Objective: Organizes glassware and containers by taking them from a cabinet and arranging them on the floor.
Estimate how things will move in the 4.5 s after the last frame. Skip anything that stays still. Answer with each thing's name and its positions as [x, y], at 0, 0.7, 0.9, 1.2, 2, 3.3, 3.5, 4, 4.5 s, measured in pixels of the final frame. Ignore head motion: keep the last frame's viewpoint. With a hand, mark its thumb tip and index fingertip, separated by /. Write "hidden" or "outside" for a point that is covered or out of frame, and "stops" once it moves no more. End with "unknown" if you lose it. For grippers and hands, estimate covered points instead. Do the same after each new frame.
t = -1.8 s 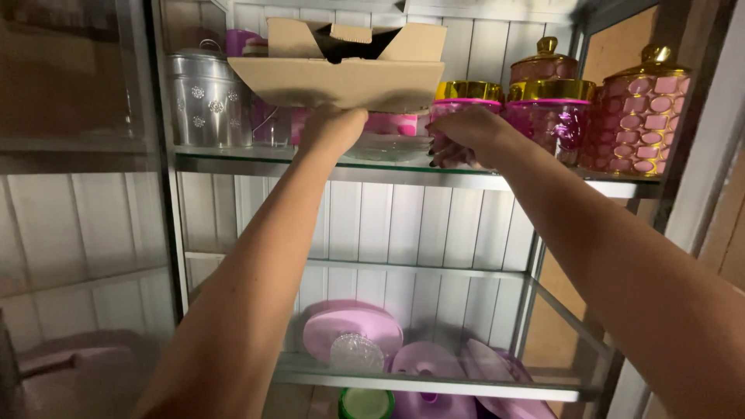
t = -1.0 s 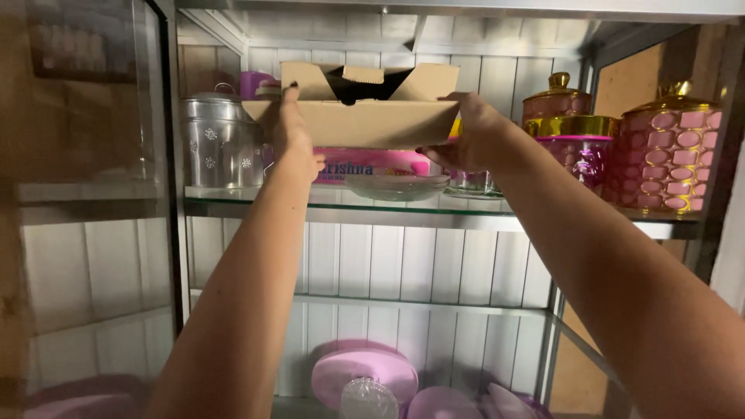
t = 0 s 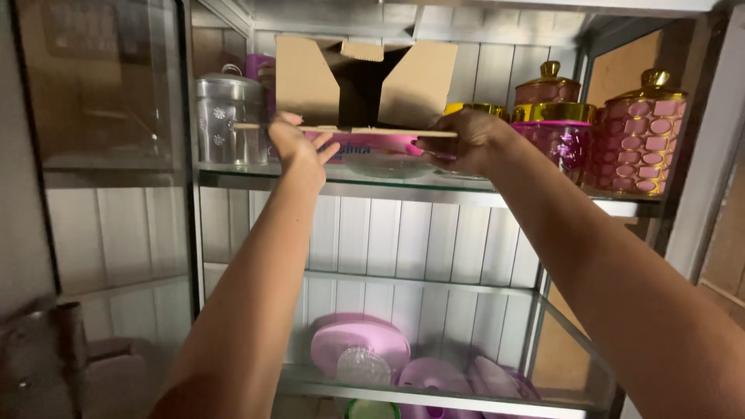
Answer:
brown cardboard box: [363, 90] [364, 98] [369, 103] [378, 108] [384, 108] [382, 124] [383, 125] [399, 129] [442, 143]
left hand: [292, 114]/[294, 113] [279, 109]/[232, 101] [298, 96]/[258, 83] [329, 120]/[281, 103] [364, 110]/[298, 99] [357, 116]/[288, 108] [358, 115]/[288, 110] [378, 134]/[303, 126] [420, 149]/[337, 139]
right hand: [438, 125]/[433, 125] [435, 141]/[432, 141] [439, 146]/[437, 143] [450, 156]/[447, 148] [462, 141]/[460, 146] [451, 149]/[448, 141] [455, 150]/[451, 137] [475, 174]/[468, 156] [534, 201]/[533, 172]

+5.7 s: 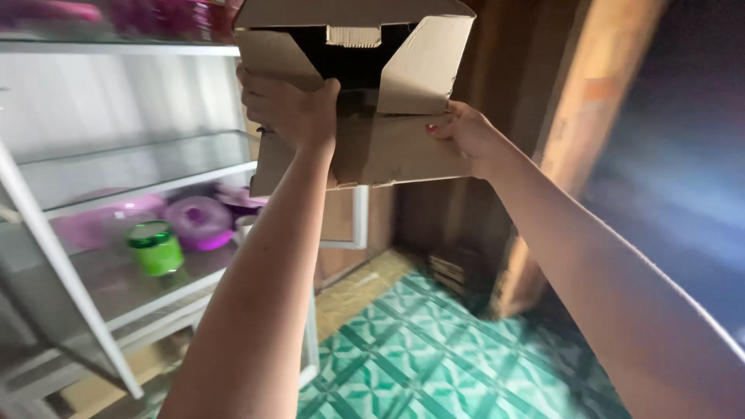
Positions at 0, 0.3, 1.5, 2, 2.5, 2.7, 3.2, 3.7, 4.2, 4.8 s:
brown cardboard box: [355, 81] [499, 105] outside outside outside outside outside outside outside outside
left hand: [332, 83]/[235, 66] [478, 108]/[396, 80] outside outside outside outside outside outside outside outside
right hand: [428, 129]/[425, 109] [568, 161]/[563, 146] unknown

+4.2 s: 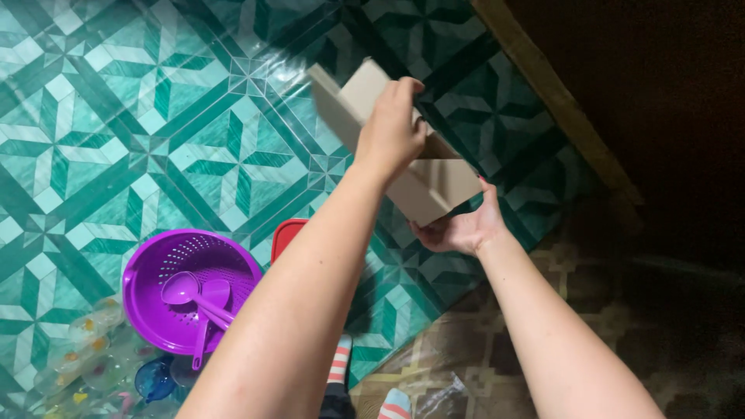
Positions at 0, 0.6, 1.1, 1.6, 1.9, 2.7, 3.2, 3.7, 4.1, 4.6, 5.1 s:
left hand: [422, 120]/[420, 89] [429, 166]/[423, 132] [424, 169]/[428, 121] [218, 102]/[150, 44] outside unknown
right hand: [482, 175]/[425, 192] [484, 185]/[442, 216] [492, 168]/[487, 168] [373, 98]/[374, 93] unknown

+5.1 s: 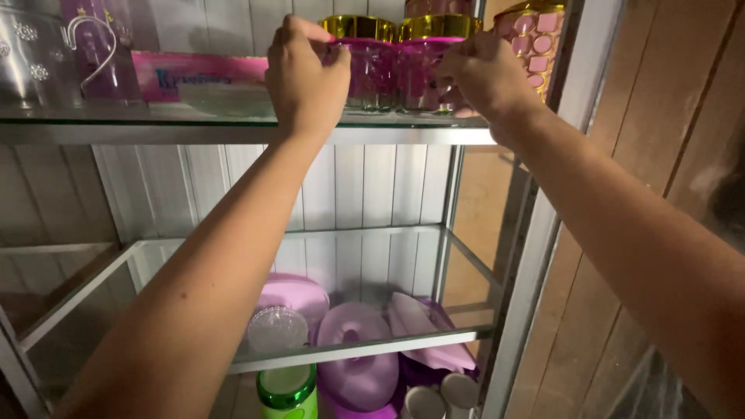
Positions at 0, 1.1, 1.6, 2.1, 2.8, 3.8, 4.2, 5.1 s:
stack of floral glass plates: [231, 100] [231, 100] [231, 100] [234, 113] [251, 90] [424, 125] [515, 201] outside
left hand: [339, 45]/[320, 37] [178, 8]/[160, 33] [174, 86]/[168, 100] [165, 92]/[173, 99] [180, 70]/[187, 86] [367, 113]/[369, 131] [453, 179]/[456, 197] outside
right hand: [442, 64]/[441, 70] [313, 67]/[316, 84] [282, 86]/[291, 102] [283, 96]/[288, 109] [302, 68]/[308, 87] [472, 116]/[482, 129] [575, 194]/[578, 211] outside

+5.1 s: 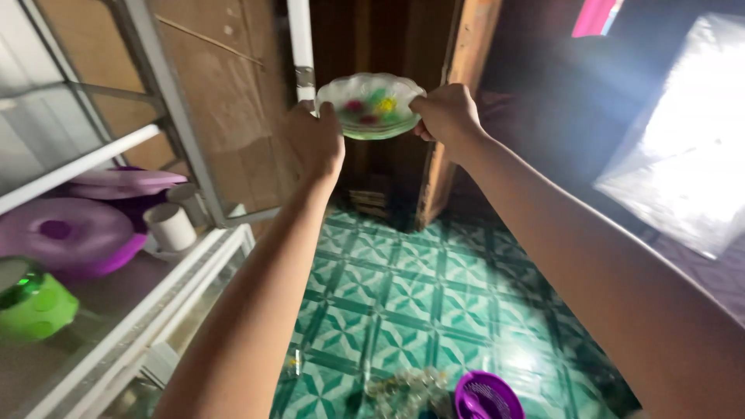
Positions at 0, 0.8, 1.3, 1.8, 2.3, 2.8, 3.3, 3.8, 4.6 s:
stack of floral glass plates: [370, 106] [513, 205] [481, 264] [451, 334] [447, 353] [464, 388] outside stops
left hand: [324, 104]/[323, 109] [479, 201]/[474, 202] [457, 259]/[454, 258] [433, 330]/[433, 325] [431, 350]/[430, 342] [448, 380]/[447, 369] outside/[469, 410] outside/[469, 416] outside
right hand: [413, 106]/[414, 117] [547, 211]/[547, 216] [507, 271]/[506, 271] [470, 340]/[471, 338] [465, 359]/[467, 356] [482, 399]/[486, 395] outside stops

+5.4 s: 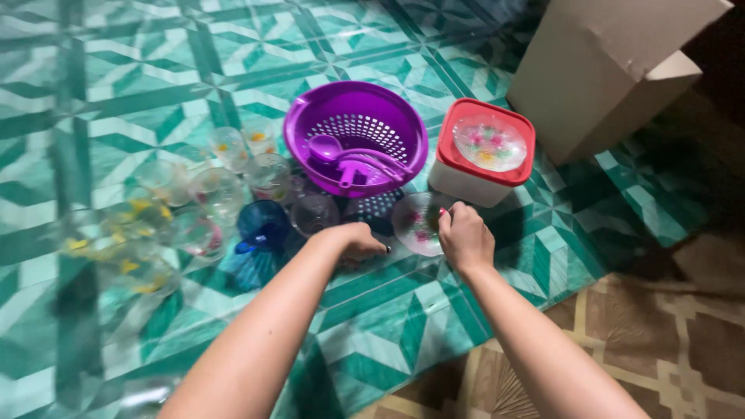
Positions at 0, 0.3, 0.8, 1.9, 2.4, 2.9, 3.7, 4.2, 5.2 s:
clear glass mug: [145, 398] [145, 398] [145, 398] [180, 362] [224, 284] [225, 272] [121, 283] stops
left hand: [387, 254]/[367, 260] [290, 237]/[262, 235] [106, 342]/[77, 364] [173, 356]/[180, 357] [203, 296]/[202, 282] [204, 292]/[202, 264] outside outside outside
right hand: [444, 211]/[450, 217] [323, 223]/[344, 230] [130, 331]/[140, 308] [187, 347]/[218, 346] [253, 266]/[272, 267] [259, 254]/[277, 264] [105, 204]/[136, 207] outside outside

